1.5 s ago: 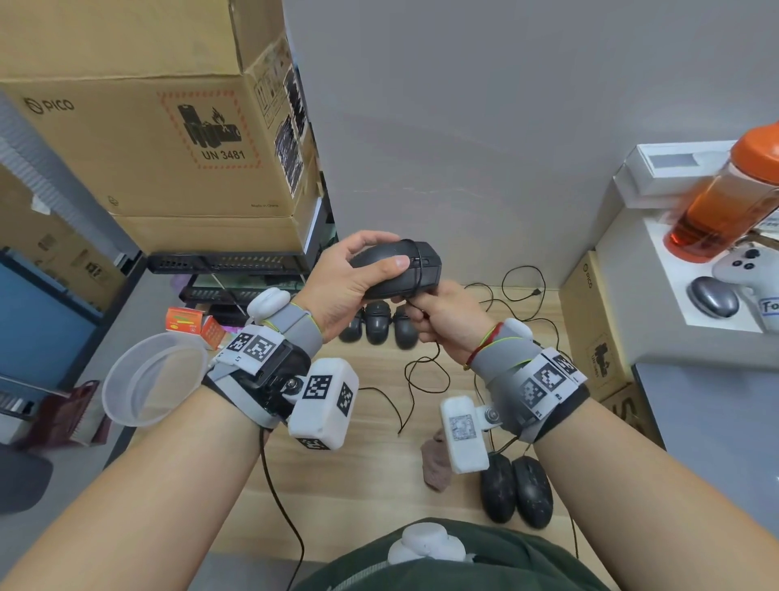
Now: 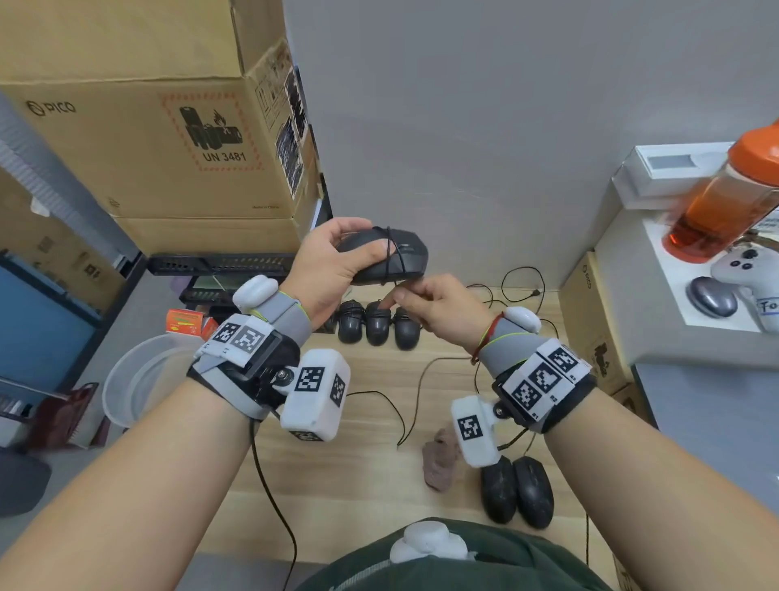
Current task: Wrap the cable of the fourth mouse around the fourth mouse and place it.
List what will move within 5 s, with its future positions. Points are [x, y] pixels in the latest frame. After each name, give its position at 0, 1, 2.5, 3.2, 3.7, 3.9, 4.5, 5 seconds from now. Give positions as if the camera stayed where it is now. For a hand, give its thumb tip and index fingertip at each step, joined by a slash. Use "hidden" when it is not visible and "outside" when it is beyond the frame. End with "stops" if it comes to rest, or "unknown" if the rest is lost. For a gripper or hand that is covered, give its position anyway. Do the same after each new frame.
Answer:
black wired mouse: [387, 255] [377, 271] [403, 257] [406, 280] [401, 240] [384, 257] [416, 272] [393, 276]
left hand: [390, 246]/[374, 229] [384, 261]/[385, 240] [401, 261]/[406, 229] [409, 280]/[416, 259] [400, 235]/[393, 216] [394, 254]/[383, 230] [412, 265]/[420, 241] [409, 273]/[402, 252]
right hand: [395, 288]/[386, 306] [408, 245]/[410, 271] [421, 273]/[417, 292] [417, 244]/[425, 263] [410, 276]/[404, 294] [397, 281]/[397, 304] [430, 264]/[437, 271] [403, 264]/[408, 291]

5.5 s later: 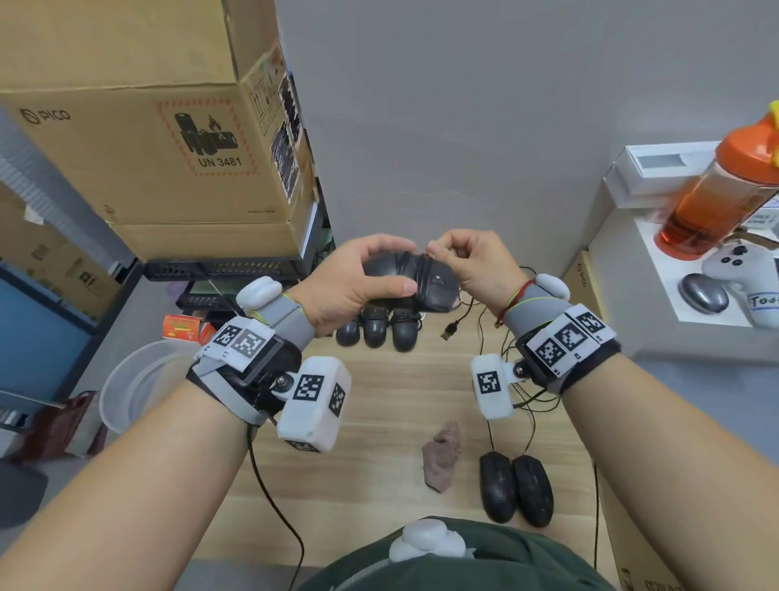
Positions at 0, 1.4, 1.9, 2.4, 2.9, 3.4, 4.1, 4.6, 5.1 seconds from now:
black wired mouse: [411, 280] [414, 301] [403, 292] [385, 278] [375, 268] [375, 261] [385, 276] [386, 274] [392, 271]
left hand: [418, 290]/[415, 254] [439, 340]/[405, 322] [415, 322]/[415, 267] [381, 250]/[406, 262] [365, 242]/[395, 264] [365, 233]/[393, 254] [401, 262]/[404, 267] [390, 269]/[388, 266] [403, 258]/[391, 253]
right hand: [425, 250]/[431, 262] [396, 266]/[415, 278] [420, 263]/[414, 271] [417, 262]/[404, 248] [404, 297]/[403, 267] [401, 295]/[399, 281] [416, 271]/[416, 268] [412, 284]/[415, 272] [415, 270]/[427, 263]

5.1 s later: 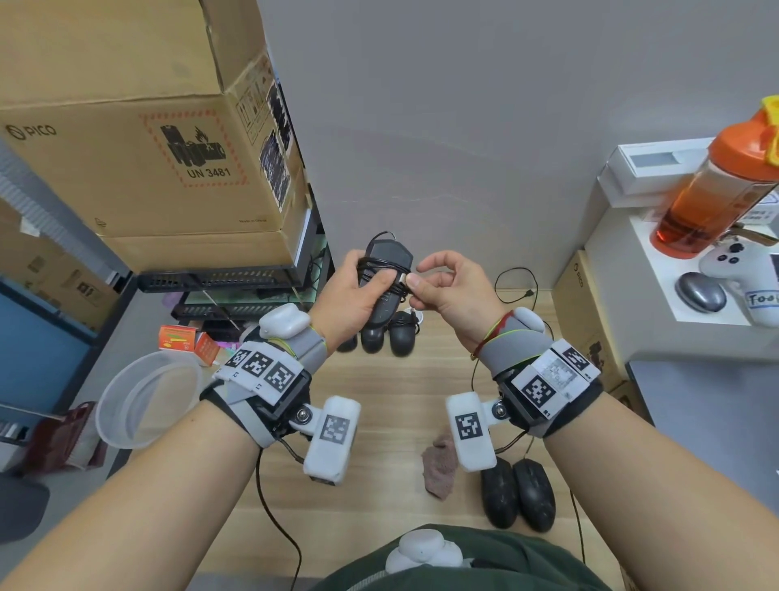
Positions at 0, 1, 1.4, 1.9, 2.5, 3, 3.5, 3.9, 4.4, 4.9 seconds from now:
black wired mouse: [385, 279] [375, 286] [377, 290] [379, 289] [376, 287] [378, 289] [390, 299] [374, 304] stops
left hand: [395, 266]/[383, 261] [375, 264]/[388, 276] [378, 270]/[390, 280] [380, 269]/[391, 279] [370, 276]/[388, 279] [385, 272]/[391, 281] [419, 283]/[396, 285] [402, 301]/[393, 277] [403, 297]/[394, 279] [410, 297]/[395, 282]
right hand: [407, 278]/[420, 270] [402, 292]/[407, 288] [388, 301]/[398, 296] [402, 295]/[399, 287] [401, 291]/[400, 277] [400, 300]/[401, 291] [410, 302]/[416, 307] [407, 319]/[406, 300] [410, 294]/[414, 288] [412, 302]/[414, 300]

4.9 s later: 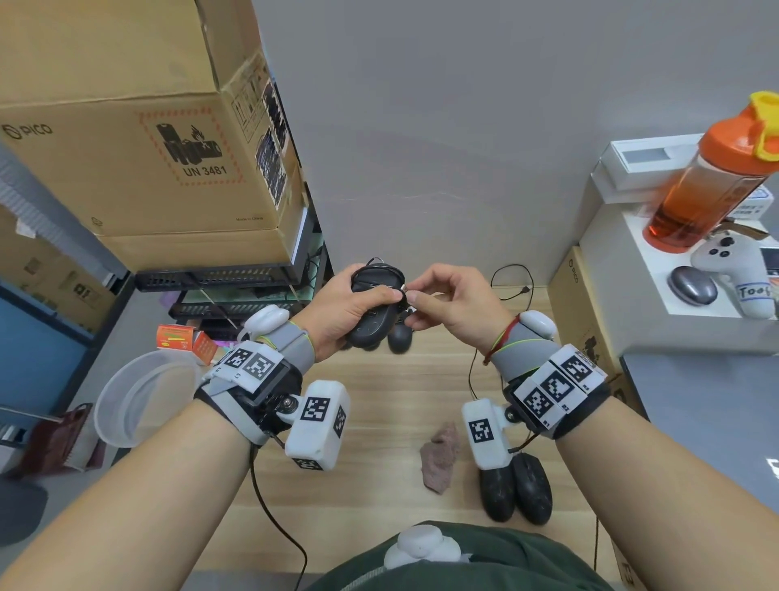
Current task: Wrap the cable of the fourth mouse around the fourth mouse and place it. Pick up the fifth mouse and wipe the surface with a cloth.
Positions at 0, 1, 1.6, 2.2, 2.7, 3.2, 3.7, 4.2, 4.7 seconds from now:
black wired mouse: [375, 302] [369, 308] [377, 313] [398, 311] [431, 322] [435, 326] stops
left hand: [405, 291]/[391, 278] [376, 270]/[380, 283] [360, 291]/[383, 300] [387, 291]/[402, 304] [428, 307]/[427, 310] [407, 319]/[411, 315] [399, 328]/[403, 324] [401, 332]/[404, 326] [404, 336]/[408, 332]
right hand: [407, 296]/[409, 295] [399, 292]/[396, 298] [351, 338]/[372, 324] [395, 313]/[386, 321] [433, 309]/[430, 318] [435, 313]/[434, 325] [431, 320]/[442, 327] [434, 318]/[446, 324] [435, 324]/[434, 324]

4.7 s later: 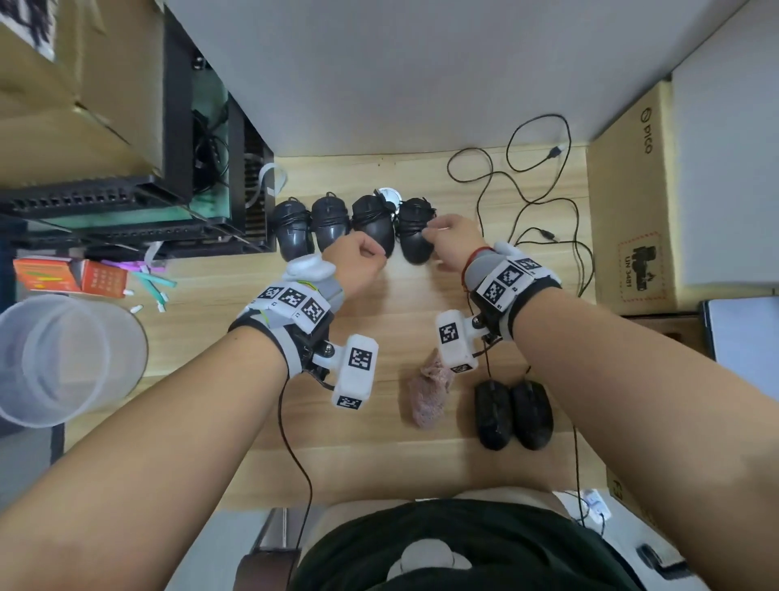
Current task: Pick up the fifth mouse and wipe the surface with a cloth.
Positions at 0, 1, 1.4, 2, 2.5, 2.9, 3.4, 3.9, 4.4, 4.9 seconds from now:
black wired mouse: [493, 414] [493, 414] [488, 421] [449, 425] [405, 392] [386, 367] [395, 356] [391, 340] [418, 396] [410, 385]
small pinkish-brown cloth: [428, 391] [497, 378] [497, 400] [454, 406] [437, 376] [407, 400] [423, 390] [429, 384] [442, 347] [437, 351]
left hand: [380, 256]/[385, 253] [441, 388]/[440, 404] [470, 388]/[492, 421] [427, 395]/[442, 414] [385, 351]/[435, 379] [350, 325]/[425, 342] [361, 321]/[429, 329] [377, 304]/[433, 313] [363, 341]/[483, 349] [363, 318]/[470, 371]
right hand: [426, 231]/[423, 228] [512, 358]/[505, 351] [512, 386]/[504, 388] [462, 402]/[456, 399] [438, 374]/[452, 347] [397, 428]/[421, 424] [417, 404]/[452, 395] [425, 421]/[451, 388] [419, 351]/[463, 333] [400, 359]/[440, 334]

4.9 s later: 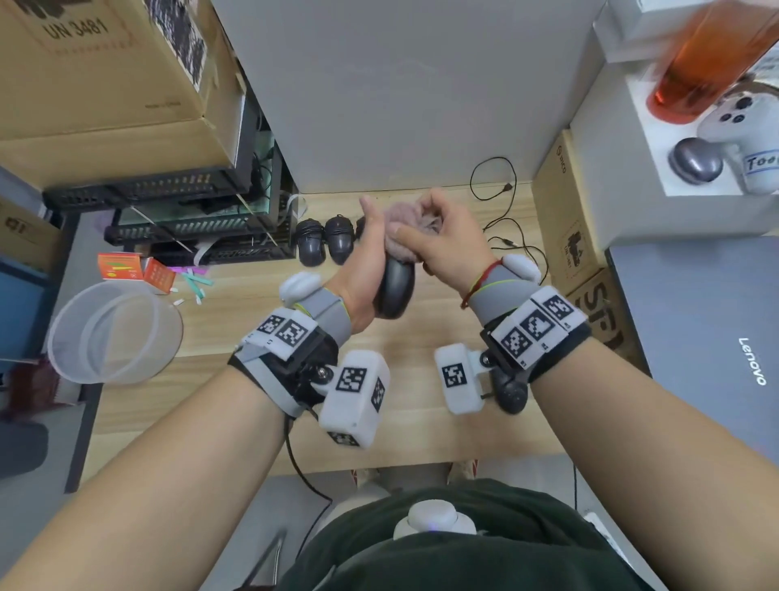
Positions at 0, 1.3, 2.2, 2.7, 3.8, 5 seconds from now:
black wired mouse: [394, 278] [375, 258] [374, 247] [394, 269] [378, 254] [403, 263]
small pinkish-brown cloth: [408, 229] [393, 256] [390, 263] [412, 219] [401, 246] [419, 231]
left hand: [364, 198]/[430, 247] [354, 176]/[420, 238] [344, 175]/[386, 229] [398, 199]/[409, 238] [363, 202]/[389, 224] [381, 207]/[396, 217]
right hand: [385, 228]/[410, 223] [377, 270]/[408, 245] [372, 273]/[407, 253] [400, 220]/[411, 226] [390, 246]/[403, 252] [399, 222]/[402, 246]

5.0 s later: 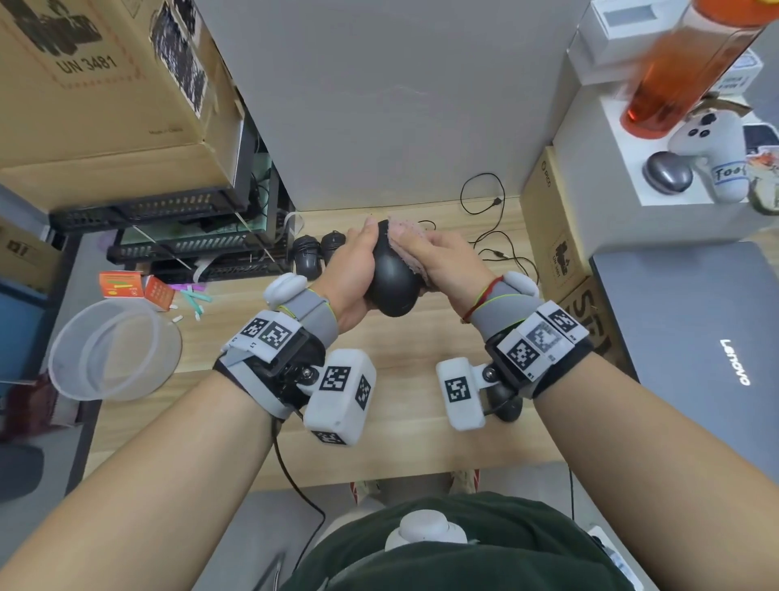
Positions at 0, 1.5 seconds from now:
black wired mouse: [393, 273] [366, 268]
small pinkish-brown cloth: [408, 242] [413, 277]
left hand: [372, 221]/[387, 230] [358, 197]/[380, 248]
right hand: [388, 234]/[392, 257] [401, 290]/[408, 265]

